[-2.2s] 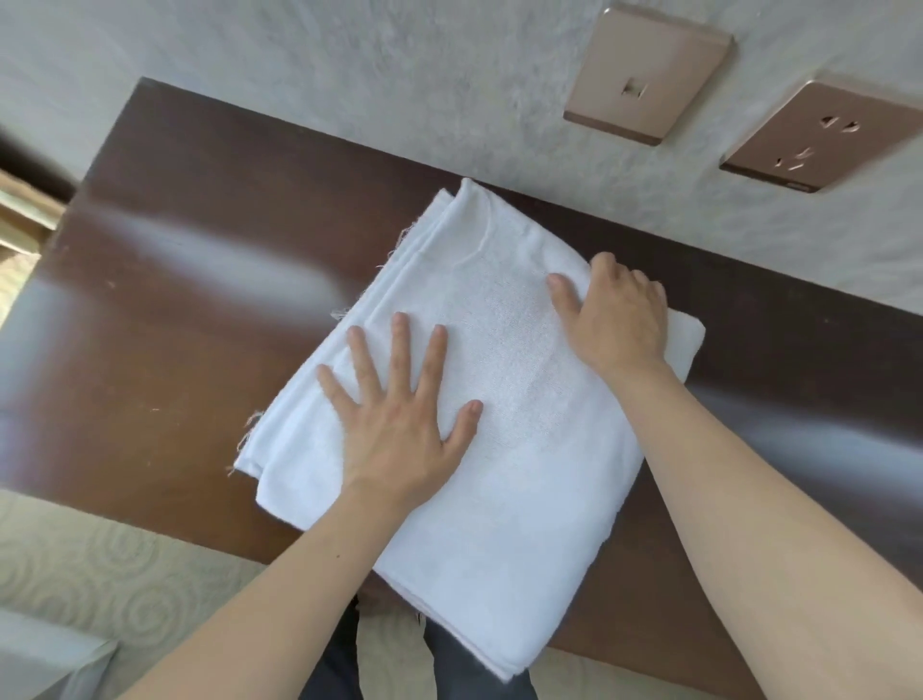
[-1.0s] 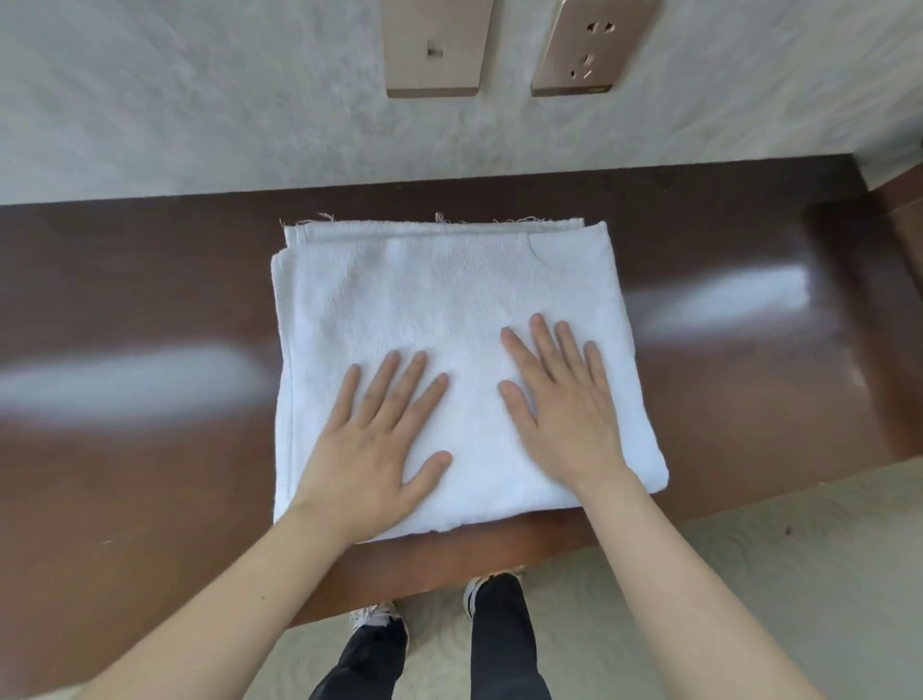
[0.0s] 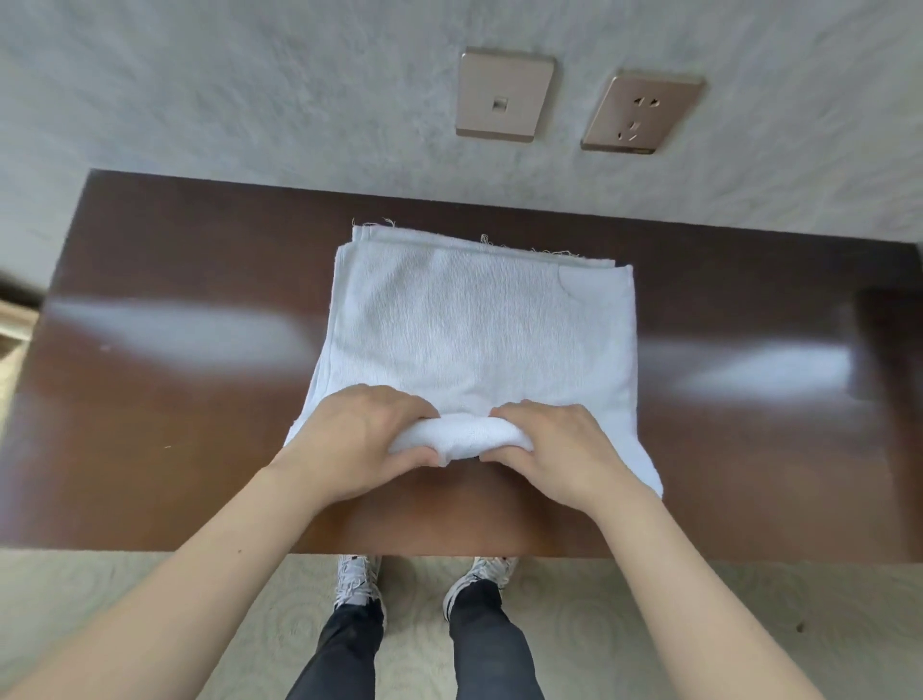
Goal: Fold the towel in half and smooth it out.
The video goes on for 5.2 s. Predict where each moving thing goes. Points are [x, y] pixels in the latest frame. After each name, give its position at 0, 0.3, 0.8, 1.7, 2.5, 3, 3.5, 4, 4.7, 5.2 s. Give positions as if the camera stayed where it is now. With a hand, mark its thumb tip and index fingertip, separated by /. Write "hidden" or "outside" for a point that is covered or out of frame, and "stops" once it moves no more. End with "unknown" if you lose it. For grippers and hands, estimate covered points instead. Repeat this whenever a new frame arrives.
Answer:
white towel with embossed lettering: [477, 361] [482, 347] [491, 318] [493, 288] [482, 285] [487, 285] [500, 279] [498, 281] [493, 278] [488, 276]
left hand: [444, 459]/[439, 416] [467, 432]/[442, 392] [474, 326]/[426, 318] [476, 230]/[437, 232] [497, 254]/[490, 223] [464, 265]/[460, 224] [368, 279]/[351, 268] [329, 280]/[339, 288] [327, 274]/[327, 275] [488, 262]/[477, 230]
right hand: [477, 447]/[489, 431] [486, 418]/[507, 417] [532, 348]/[575, 333] [545, 239]/[596, 272] [564, 215]/[582, 232] [529, 265]/[538, 234] [539, 262]/[549, 237] [500, 265]/[517, 241] [518, 270]/[530, 247] [525, 278]/[532, 251]

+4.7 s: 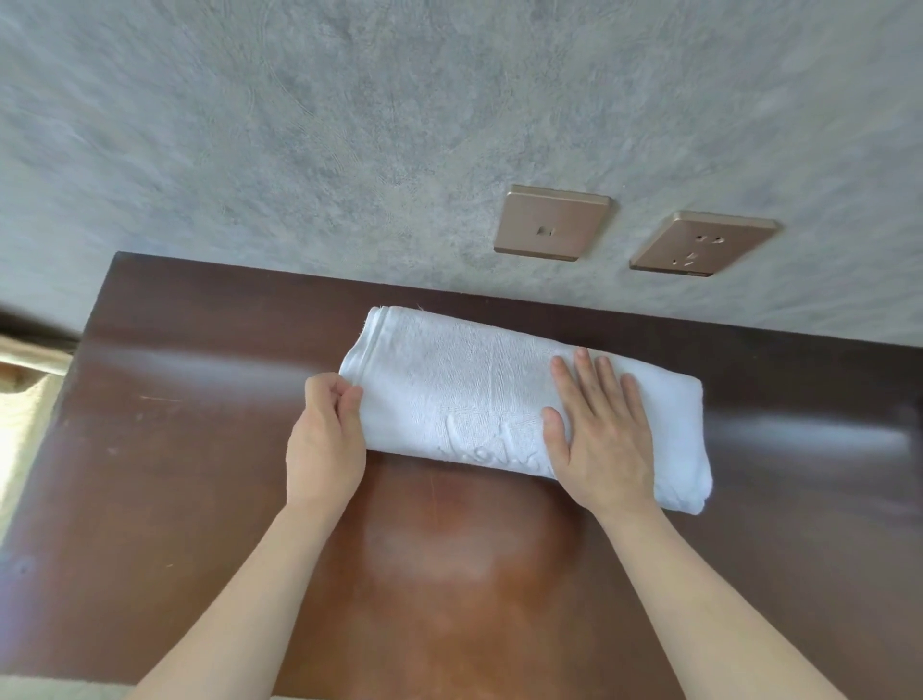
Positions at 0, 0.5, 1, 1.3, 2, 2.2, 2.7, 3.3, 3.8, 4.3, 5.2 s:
white towel with embossed lettering: [526, 404] [521, 406] [521, 406] [521, 406] [525, 409] [506, 405] [289, 366] [203, 314] [198, 312] [200, 311] [255, 320]
left hand: [347, 390]/[348, 395] [522, 389]/[511, 342] [544, 392]/[544, 345] [545, 393]/[542, 344] [393, 355]/[367, 377] [370, 351]/[351, 379] [157, 321]/[147, 356] [81, 268]/[70, 303] [216, 298]/[231, 266] [219, 329]/[228, 279] [176, 382]/[201, 295]
right hand: [554, 399]/[567, 362] [561, 406]/[569, 366] [602, 411]/[598, 366] [597, 401]/[613, 357] [667, 408]/[662, 415] [646, 406]/[643, 409] [437, 361]/[460, 361] [354, 304]/[382, 314] [256, 322]/[298, 287] [243, 317]/[286, 278] [302, 391]/[287, 303]

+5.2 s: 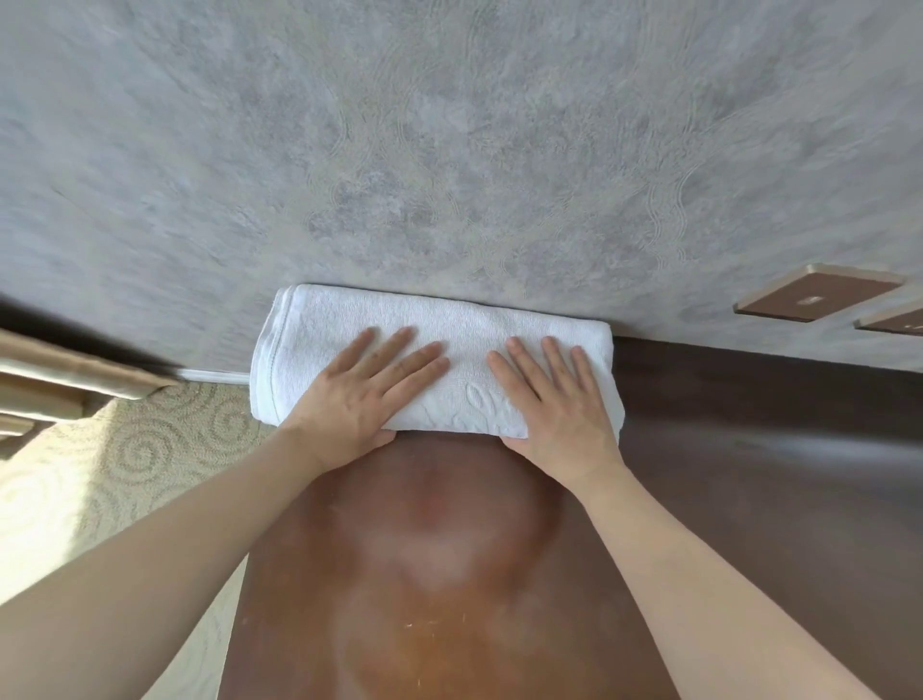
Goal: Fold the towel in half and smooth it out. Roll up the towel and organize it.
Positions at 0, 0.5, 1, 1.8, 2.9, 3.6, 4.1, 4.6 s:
white towel with embossed lettering: [436, 365] [436, 365] [435, 364] [480, 379] stops
left hand: [386, 434]/[436, 353] [354, 433]/[407, 348] [335, 422]/[374, 350] [364, 358]/[342, 310] outside outside outside outside
right hand: [507, 442]/[502, 357] [539, 450]/[510, 363] [536, 446]/[512, 360] [567, 389]/[583, 351] outside outside outside outside

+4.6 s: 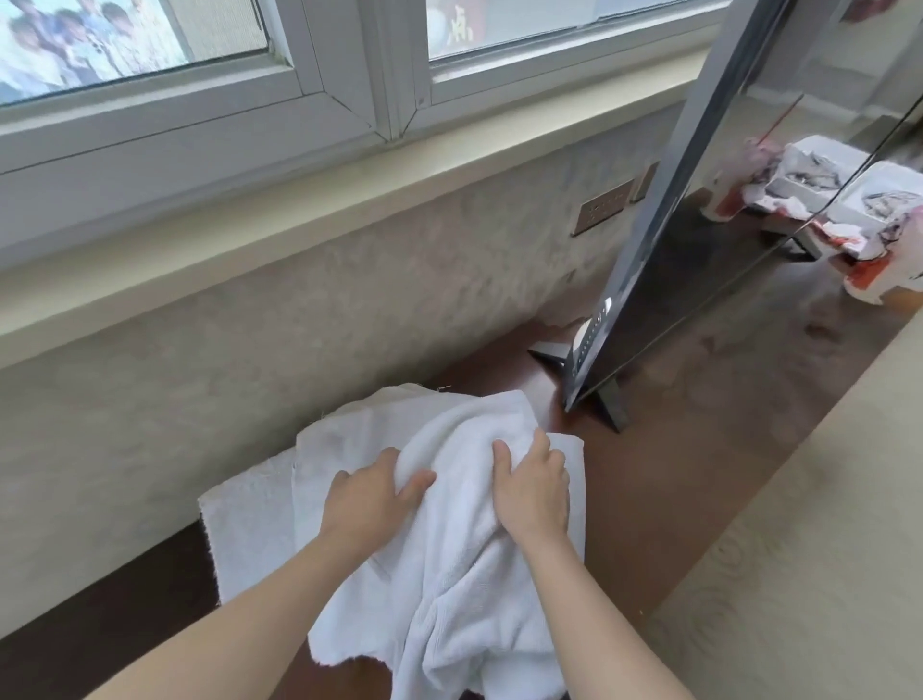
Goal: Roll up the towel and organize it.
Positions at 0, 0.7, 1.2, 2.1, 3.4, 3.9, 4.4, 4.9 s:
white towel with frayed edges: [461, 534] [269, 581] outside outside outside outside outside outside
left hand: [425, 465]/[397, 474] [159, 570]/[139, 603] outside outside outside outside outside outside
right hand: [502, 440]/[540, 429] [183, 496]/[223, 463] outside outside outside outside outside outside

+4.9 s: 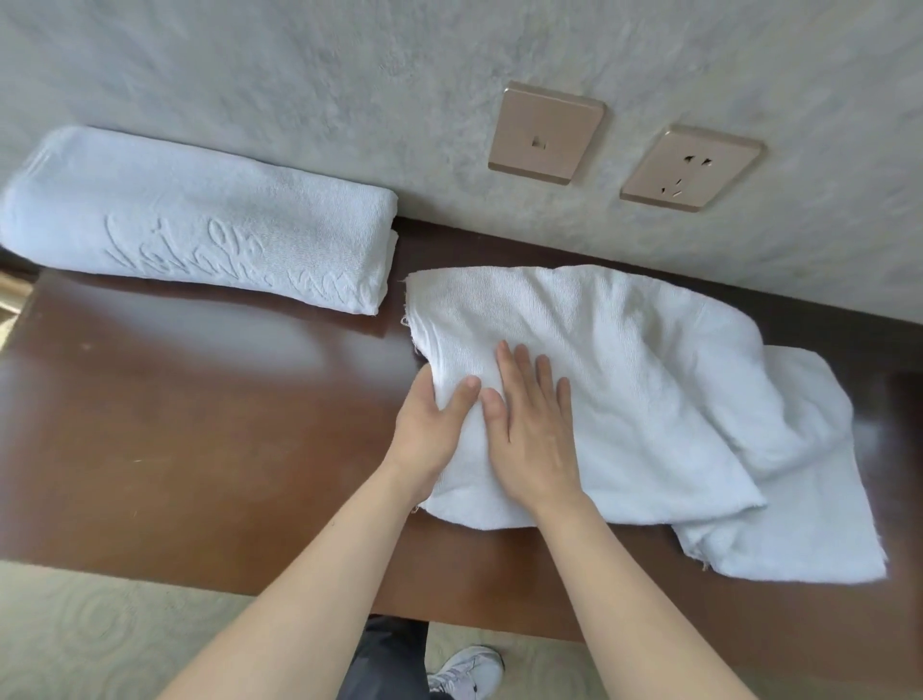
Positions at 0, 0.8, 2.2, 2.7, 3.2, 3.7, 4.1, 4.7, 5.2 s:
white towel with frayed edges: [627, 419] [620, 418] [594, 459] [598, 454] [568, 441] [624, 436] [661, 466] [733, 480] [735, 471]
left hand: [475, 376]/[472, 367] [462, 423]/[434, 395] [319, 466]/[310, 469] [342, 394]/[319, 422] [583, 414]/[591, 371] [778, 416]/[770, 368] [843, 386]/[801, 368] outside/[860, 380] outside/[909, 403]
right hand: [492, 388]/[504, 343] [473, 406]/[487, 360] [434, 440]/[462, 390] [480, 429]/[506, 374] [680, 438]/[718, 402] [781, 476]/[816, 452] [819, 483]/[842, 467] [856, 541]/[908, 537] [857, 540]/[910, 532]

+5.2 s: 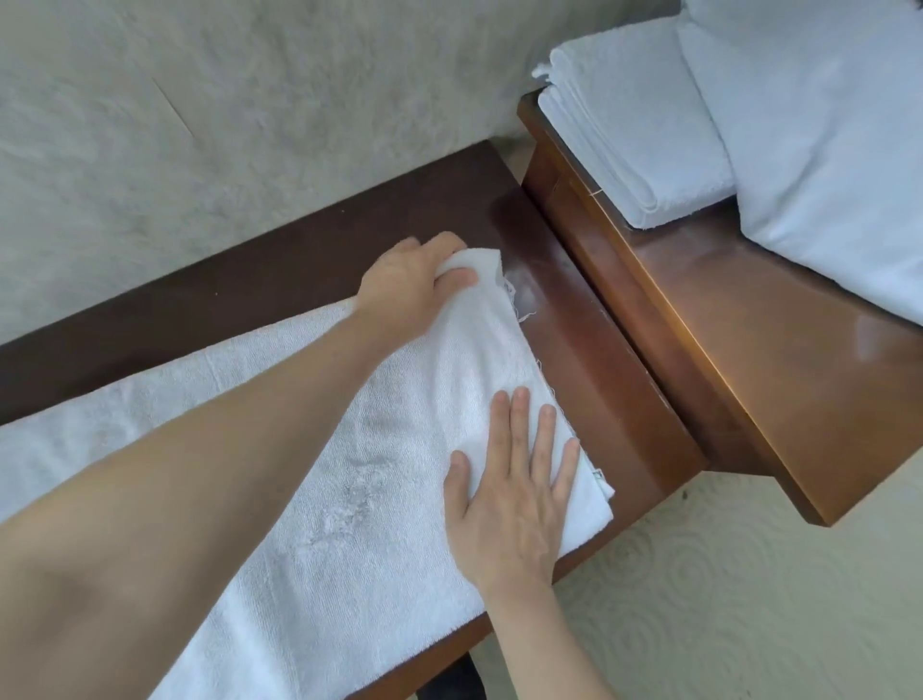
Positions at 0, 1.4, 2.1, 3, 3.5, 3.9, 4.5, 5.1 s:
white towel with frayed edges: [231, 527] [205, 565] stops
left hand: [467, 267]/[457, 257] [385, 396]/[344, 333] [383, 396]/[342, 329] [374, 405]/[343, 338] [235, 565]/[195, 492] [97, 630]/[16, 571] outside outside
right hand: [464, 453]/[512, 400] [456, 321]/[493, 274] [442, 380]/[455, 320] [426, 438]/[436, 373] [425, 443]/[432, 375] [348, 476]/[379, 394] [33, 667]/[46, 562] [82, 630]/[70, 548]

